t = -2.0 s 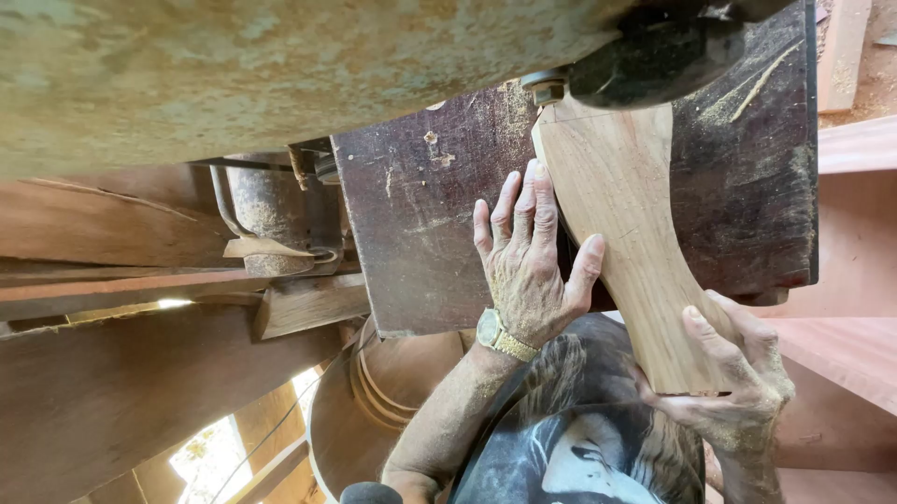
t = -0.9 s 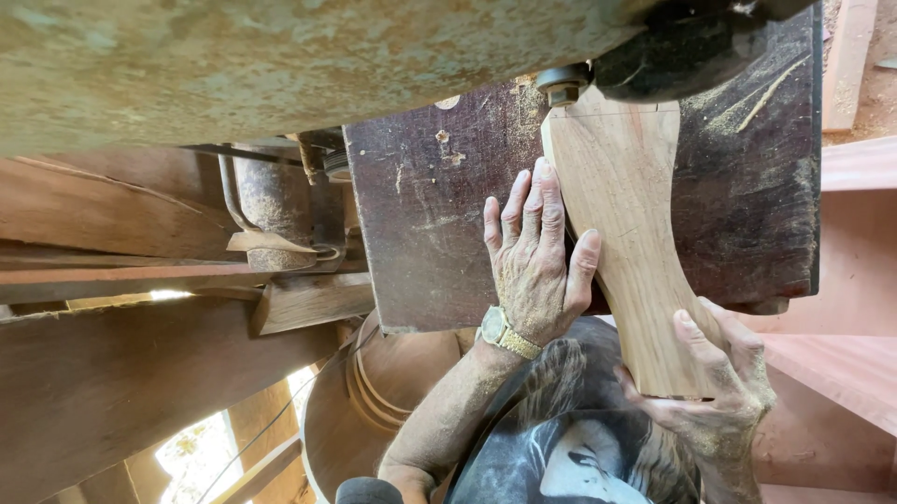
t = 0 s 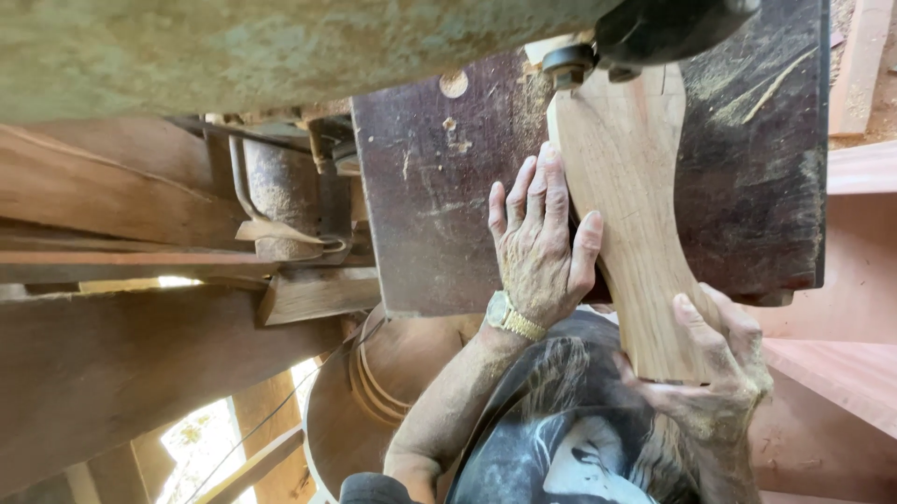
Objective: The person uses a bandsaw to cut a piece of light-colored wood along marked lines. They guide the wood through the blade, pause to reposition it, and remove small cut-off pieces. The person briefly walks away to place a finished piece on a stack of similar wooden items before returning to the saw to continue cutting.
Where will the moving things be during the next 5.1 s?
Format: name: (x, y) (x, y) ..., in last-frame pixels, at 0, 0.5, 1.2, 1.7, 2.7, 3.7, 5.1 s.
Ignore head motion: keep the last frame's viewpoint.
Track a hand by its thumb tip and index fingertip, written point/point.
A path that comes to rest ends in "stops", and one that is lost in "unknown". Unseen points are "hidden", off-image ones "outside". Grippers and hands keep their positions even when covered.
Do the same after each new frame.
curved light wood piece with notched end: (634, 231) (630, 297) (498, 240) (490, 209) (483, 181) stops
left hand: (594, 218)/(548, 153) (665, 347)/(561, 251) (519, 297)/(474, 196) (546, 253)/(470, 148) (526, 220)/(471, 114) (530, 215)/(474, 114) (540, 210)/(473, 112)
right hand: (615, 350)/(681, 299) (591, 432)/(608, 425) (591, 279)/(641, 218) (592, 238)/(624, 188) (582, 212)/(619, 160) (584, 209)/(620, 158) (587, 201)/(625, 148)

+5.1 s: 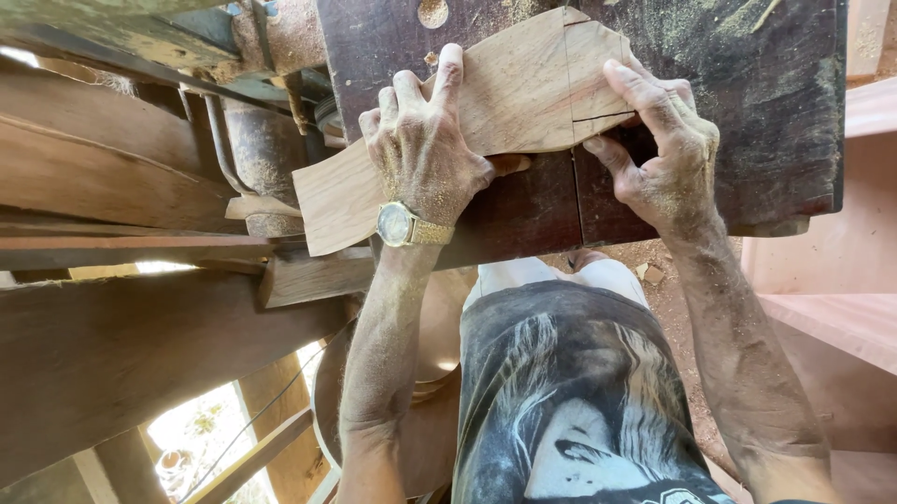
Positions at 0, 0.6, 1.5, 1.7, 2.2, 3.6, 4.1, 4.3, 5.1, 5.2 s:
curved light wood piece with notched end: (469, 119) (470, 113) (476, 106) (474, 148) (463, 248) (683, 99) (677, 75) (676, 69) (699, 39) (700, 40)
left hand: (530, 154)/(449, 45) (528, 150)/(454, 40) (501, 138)/(453, 38) (451, 143)/(442, 63) (483, 291)/(412, 195) (547, 178)/(519, 111) (548, 149)/(519, 92) (548, 144)/(517, 86) (548, 141)/(517, 78) (548, 139)/(517, 76)
right hand: (580, 141)/(616, 73) (580, 137)/(617, 68) (586, 131)/(622, 63) (591, 148)/(618, 86) (563, 268)/(594, 234) (613, 185)/(653, 43) (629, 150)/(655, 12) (620, 154)/(642, 3) (617, 131)/outside (626, 129)/outside

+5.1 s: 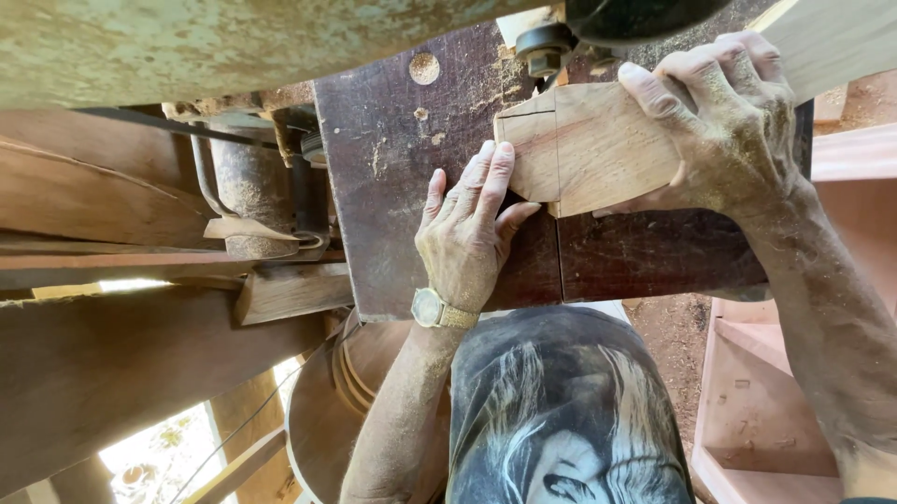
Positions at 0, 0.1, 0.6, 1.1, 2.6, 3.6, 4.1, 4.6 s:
curved light wood piece with notched end: (680, 126) (680, 126) (676, 126) (669, 136) (682, 121) (683, 112) (708, 217) (718, 177)
small wood offcut block: hidden hidden hidden hidden hidden (519, 83) (519, 83) (430, 58)
left hand: (534, 204)/(506, 147) (534, 203)/(506, 145) (537, 201)/(508, 145) (537, 200)/(508, 145) (535, 191)/(509, 138) (536, 180)/(509, 127) (476, 213)/(449, 195) (452, 111)/(392, 96)
right hand: (601, 196)/(628, 72) (609, 195)/(631, 71) (610, 192)/(634, 74) (611, 196)/(635, 76) (603, 187)/(633, 64) (604, 192)/(636, 49) (649, 283)/(658, 172) (666, 249)/(679, 135)

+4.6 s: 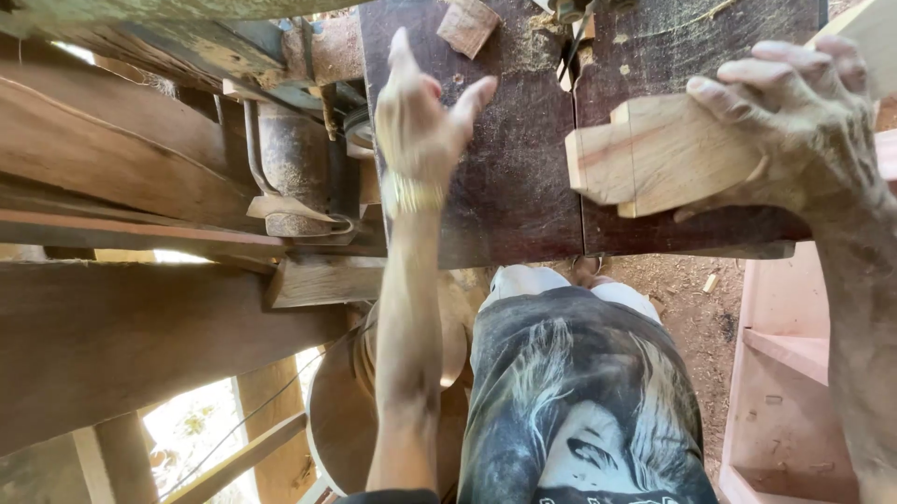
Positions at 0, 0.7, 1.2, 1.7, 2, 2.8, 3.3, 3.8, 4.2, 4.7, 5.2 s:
curved light wood piece with notched end: (736, 133) (714, 86) (707, 70) (739, 55) (742, 50) (728, 54) (732, 48) (735, 44) (734, 41) (732, 34) (735, 30)
left hand: (485, 75)/(431, 61) (682, 211)/(663, 164) (690, 207)/(663, 153) (696, 209)/(662, 152) (698, 212)/(661, 153) (702, 210)/(662, 152) (702, 208)/(665, 147) (701, 208)/(664, 147) (702, 205)/(663, 143) (704, 203)/(664, 139) (708, 199)/(666, 134)
right hand: (685, 209)/(697, 93) (660, 138)/(694, 40) (669, 124)/(697, 35) (656, 114)/(683, 7) (653, 115)/(680, 6) (660, 115)/(691, 24) (659, 113)/(685, 12) (656, 114)/(686, 16) (661, 112)/(689, 20) (655, 108)/(687, 13) (659, 104)/(691, 15)

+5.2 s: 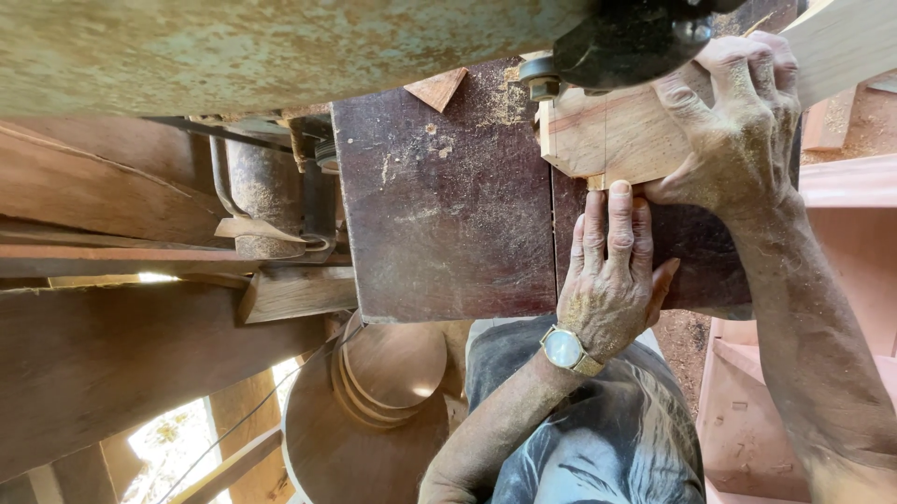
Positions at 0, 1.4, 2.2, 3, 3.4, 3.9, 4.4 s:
curved light wood piece with notched end: (708, 101) (699, 96) (698, 94) (695, 85) (689, 81) (680, 83) (673, 72)
left hand: (677, 263)/(638, 199) (688, 254)/(639, 186) (693, 253)/(636, 182) (697, 244)/(640, 168) (701, 242)/(640, 164) (706, 238)/(642, 158) (723, 235)/(649, 155)
right hand: (632, 162)/(665, 81) (649, 151)/(693, 82) (706, 192)/(750, 137) (626, 142)/(679, 42) (678, 133)/(730, 42) unknown

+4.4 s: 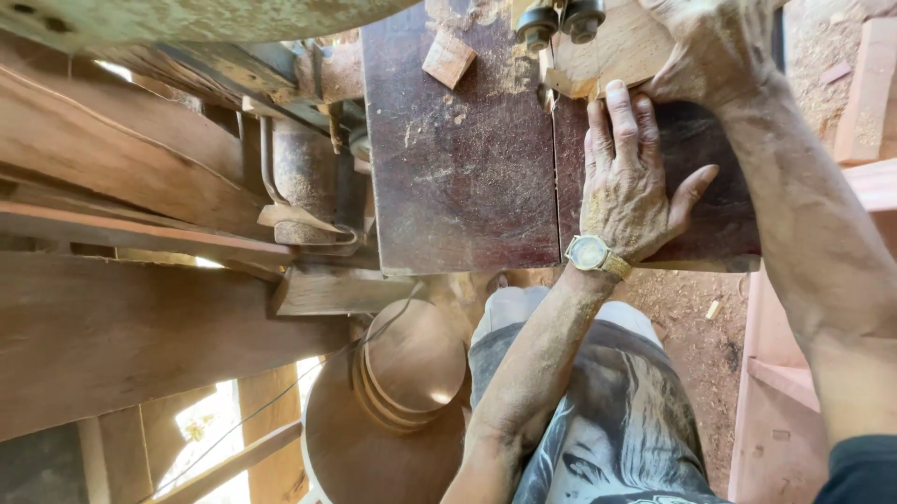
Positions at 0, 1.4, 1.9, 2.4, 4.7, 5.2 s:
curved light wood piece with notched end: (659, 31) outside outside outside outside hidden
left hand: (711, 168)/(637, 94) (473, 233)/(476, 229) unknown
right hand: (621, 64)/outside outside outside outside outside outside

